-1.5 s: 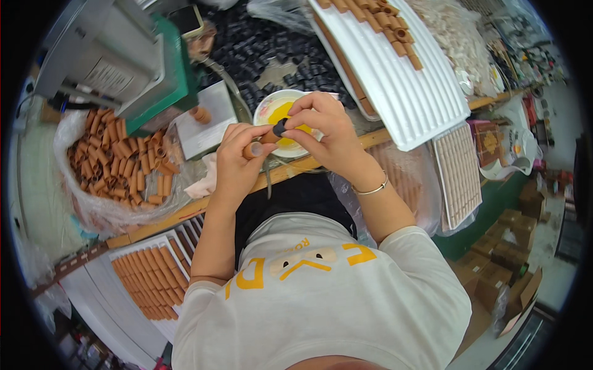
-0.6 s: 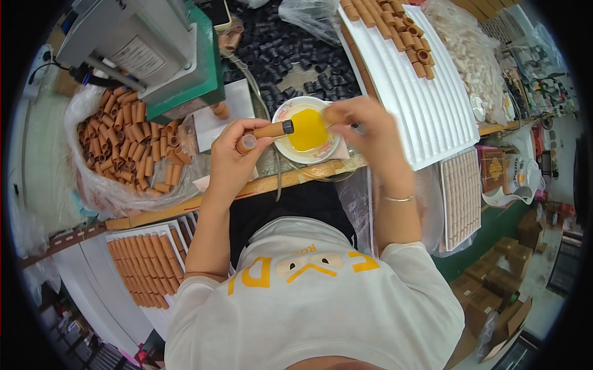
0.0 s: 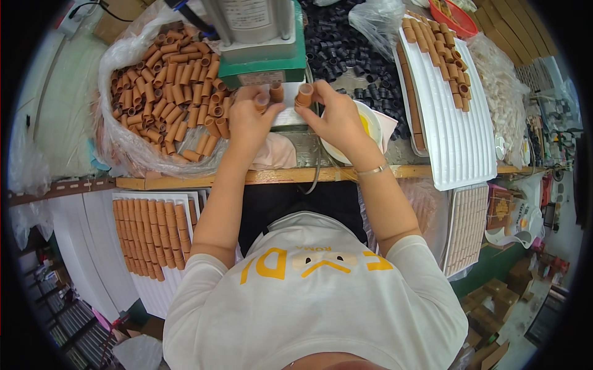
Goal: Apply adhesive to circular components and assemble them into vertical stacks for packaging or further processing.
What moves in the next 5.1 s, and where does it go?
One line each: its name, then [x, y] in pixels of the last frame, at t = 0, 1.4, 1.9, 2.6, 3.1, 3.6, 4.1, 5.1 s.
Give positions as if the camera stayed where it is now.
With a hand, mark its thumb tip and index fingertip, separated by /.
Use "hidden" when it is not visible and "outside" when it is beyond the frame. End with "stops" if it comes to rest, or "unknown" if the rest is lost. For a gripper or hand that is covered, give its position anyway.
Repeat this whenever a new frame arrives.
brown tube assembly: [261, 101] [198, 141] [270, 150] [303, 140] [291, 141] [277, 157] [235, 101] [166, 260]
brown tube: [304, 93] hidden [280, 139] [313, 130] [302, 130] [291, 145] [239, 184] [168, 244]
brown tube: hidden hidden [304, 139] [332, 132] [314, 123] hidden hidden [170, 223]
black plastic connector: hidden hidden [356, 135] [341, 127] [325, 121] hidden hidden hidden
short brown tube: hidden hidden [465, 104] [460, 100] [366, 123] hidden hidden hidden
left hand: [278, 104]/[262, 99] [204, 147]/[194, 135] [298, 149]/[290, 131] [328, 142]/[322, 125] [303, 134]/[300, 121] [286, 148]/[284, 130] [258, 95]/[242, 81] [177, 240]/[164, 234]
right hand: [298, 112]/[308, 98] [366, 93]/[369, 90] [362, 140]/[365, 135] [454, 103]/[461, 104] [369, 134]/[374, 118] [314, 143]/[305, 125] [276, 104]/[283, 83] [349, 88]/[338, 84]

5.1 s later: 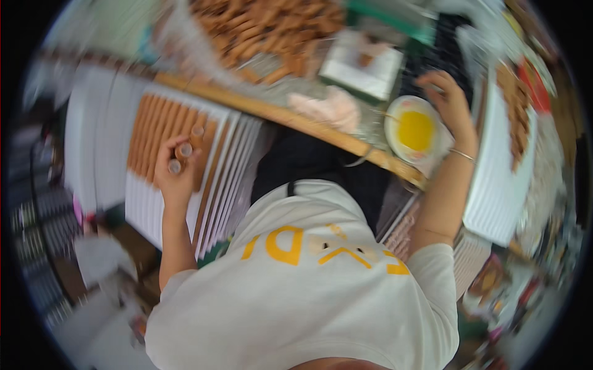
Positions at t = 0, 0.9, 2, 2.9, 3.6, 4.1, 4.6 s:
brown tube: hidden hidden hidden [419, 132] [383, 103] [372, 101] [328, 52]
black plastic connector: hidden hidden [418, 142] [437, 138] [402, 111] hidden hidden
short brown tube: hidden hidden [515, 165] [515, 165] [450, 140] [390, 111] [383, 127]
left hand: [196, 151]/[185, 139] [163, 195]/[151, 186] [254, 79]/[254, 70] [419, 145]/[429, 128] [382, 112]/[388, 97] [370, 114]/[375, 90] [330, 63]/[331, 45]
right hand: [429, 93]/[422, 83] [464, 104]/[465, 102] [422, 151]/[425, 147] [437, 152]/[447, 144] [446, 148]/[458, 140] [385, 122]/[391, 100] [362, 75]/[376, 59]

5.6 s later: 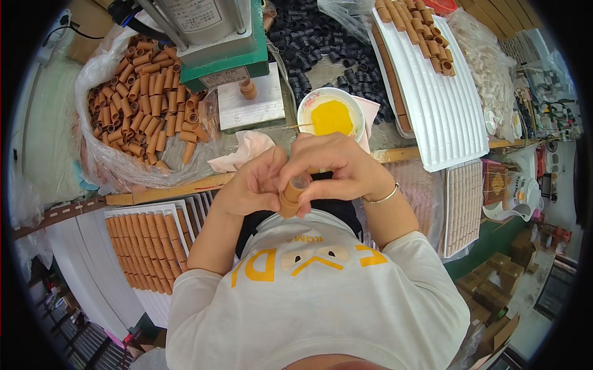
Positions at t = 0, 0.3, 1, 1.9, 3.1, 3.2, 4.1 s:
brown tube: [293, 193] [272, 134] [180, 161] [281, 134] [257, 139] [248, 138] [261, 145]
brown tube: hidden hidden [198, 148] [298, 120] [277, 120] [275, 119] [275, 138]
black plastic connector: hidden hidden [350, 65] [336, 127] hidden hidden hidden
left hand: [287, 203]/[271, 171] [279, 146]/[256, 129] [199, 157]/[193, 141] [289, 120]/[297, 118] [282, 129]/[261, 113] [269, 126]/[248, 109] [282, 152]/[267, 136]
right hand: [298, 204]/[289, 187] [287, 131]/[291, 117] [352, 65]/[355, 64] [341, 134]/[345, 128] [292, 138]/[300, 115] [288, 133]/[294, 113] [279, 135]/[284, 124]

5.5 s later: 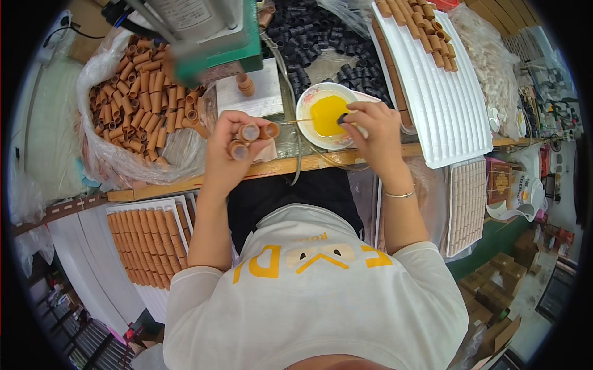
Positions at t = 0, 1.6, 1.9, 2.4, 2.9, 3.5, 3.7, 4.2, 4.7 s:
brown tube: [238, 150] [243, 136] [229, 139] [200, 127] [226, 155] [257, 178] [268, 185] [204, 296] [206, 303]
brown tube: [248, 133] [242, 116] [229, 119] [200, 109] [233, 134] [257, 160] [266, 169] [199, 290] hidden
brown tube: [269, 131] [269, 106] [268, 111] [215, 101] [252, 132] [273, 155] [238, 208] [195, 282] hidden
black plastic connector: [343, 119] [289, 113] hidden hidden hidden hidden hidden hidden hidden
short brown tube: hidden [316, 120] [283, 115] hidden hidden hidden hidden hidden hidden
left hand: [267, 140]/[254, 123] [270, 112]/[245, 105] [252, 116]/[229, 108] [223, 112]/[200, 102] [255, 143]/[230, 128] [281, 168]/[259, 150] [271, 175]/[250, 167] [204, 289]/[192, 290] [221, 301]/[203, 302]
right hand: [348, 125]/[351, 121] [330, 124]/[338, 97] [282, 128]/[275, 106] [258, 98]/[263, 75] [261, 132]/[263, 115] [281, 148]/[285, 138] [264, 143]/[274, 142] [260, 164]/[261, 157] [364, 52]/[368, 48]

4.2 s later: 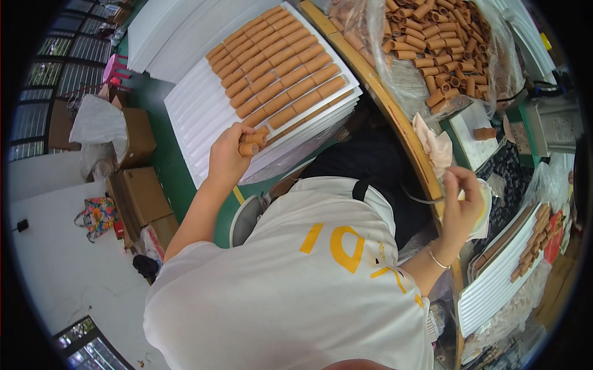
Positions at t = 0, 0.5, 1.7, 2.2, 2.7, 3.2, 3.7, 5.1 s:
brown tube: [248, 149] [232, 151] hidden hidden hidden hidden hidden hidden
brown tube: hidden hidden hidden [464, 151] [480, 210] [480, 183] [469, 159] [454, 137]
black plastic connector: hidden hidden hidden [470, 220] [492, 224] [484, 190] [476, 176] hidden
short brown tube: hidden hidden hidden hidden hidden [525, 261] [483, 188] hidden
left hand: [257, 145]/[251, 132] [243, 168]/[231, 147] [398, 47]/[399, 37] [455, 156]/[468, 149] [473, 214]/[485, 209] [476, 189]/[485, 182] [466, 163]/[475, 156] [447, 147]/[464, 133]
right hand: [447, 174]/[451, 173] [505, 208]/[507, 210] [499, 236]/[498, 235] [467, 225]/[472, 225] [484, 230]/[492, 233] [524, 256]/[525, 266] [471, 192]/[496, 179] [485, 182]/[495, 177]

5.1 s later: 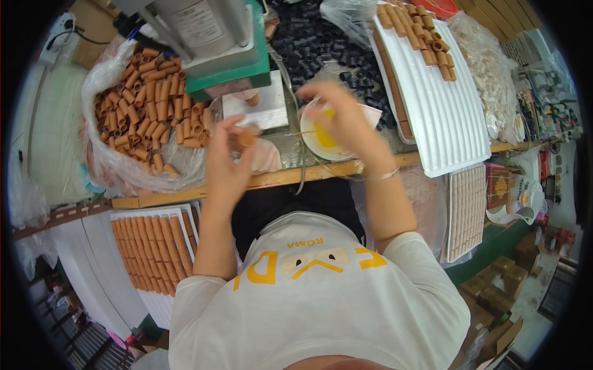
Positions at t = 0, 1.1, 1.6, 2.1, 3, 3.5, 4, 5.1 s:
brown tube: [244, 138] [269, 145] [314, 138] [274, 130] [238, 110] [253, 165] [237, 163] [238, 156]
brown tube: hidden [291, 129] [324, 119] [286, 113] [260, 95] [276, 161] [243, 146] [248, 139]
black plastic connector: hidden [340, 126] [343, 117] [305, 118] hidden hidden hidden hidden
short brown tube: hidden hidden [464, 77] [450, 62] hidden hidden hidden hidden
left hand: [253, 148]/[242, 125] [297, 145]/[298, 122] [317, 117]/[325, 114] [285, 115]/[281, 103] [248, 105]/[235, 90] [277, 174]/[273, 150] [250, 150]/[233, 132] [269, 143]/[253, 127]
right hand: [305, 110]/[305, 95] [348, 135]/[350, 129] [356, 127]/[364, 116] [441, 64]/[451, 62] [263, 105]/[267, 89] [284, 162]/[277, 143] [270, 145]/[271, 129] [338, 65]/[339, 62]

